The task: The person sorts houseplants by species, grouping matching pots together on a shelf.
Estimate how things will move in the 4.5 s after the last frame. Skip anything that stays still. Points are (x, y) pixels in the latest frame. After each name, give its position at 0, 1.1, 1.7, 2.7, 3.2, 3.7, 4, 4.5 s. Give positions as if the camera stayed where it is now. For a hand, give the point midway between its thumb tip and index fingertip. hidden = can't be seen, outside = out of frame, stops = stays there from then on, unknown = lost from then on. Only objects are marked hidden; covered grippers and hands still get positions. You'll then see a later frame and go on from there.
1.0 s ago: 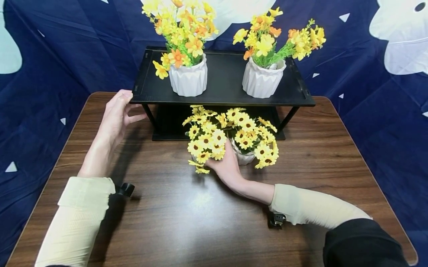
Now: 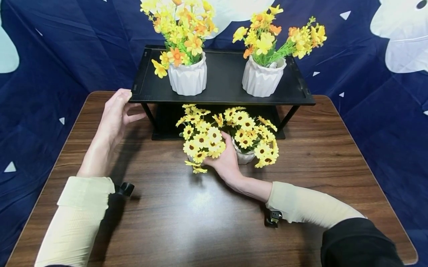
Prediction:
white pot of yellow dark-centered daisies: (202, 142) (198, 142) (199, 142) (191, 128) (190, 122) (189, 118) stops
right hand: (205, 147) (203, 149) (197, 154) (189, 135) (194, 121) (193, 117) stops

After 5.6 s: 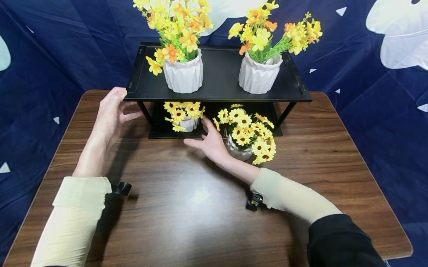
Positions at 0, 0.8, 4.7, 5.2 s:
white pot of yellow dark-centered daisies: (245, 136) (245, 136) (251, 121) (247, 116)
right hand: (188, 127) (201, 167) (248, 114) (243, 107)

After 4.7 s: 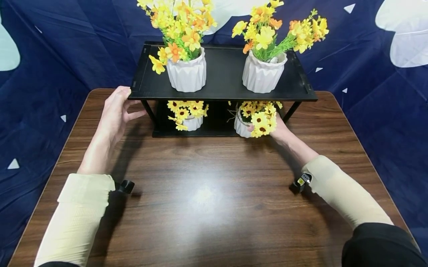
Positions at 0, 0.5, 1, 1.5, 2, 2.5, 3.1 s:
white pot of yellow dark-centered daisies: (255, 120) (251, 115) stops
right hand: (252, 113) (247, 107) (243, 108) stops

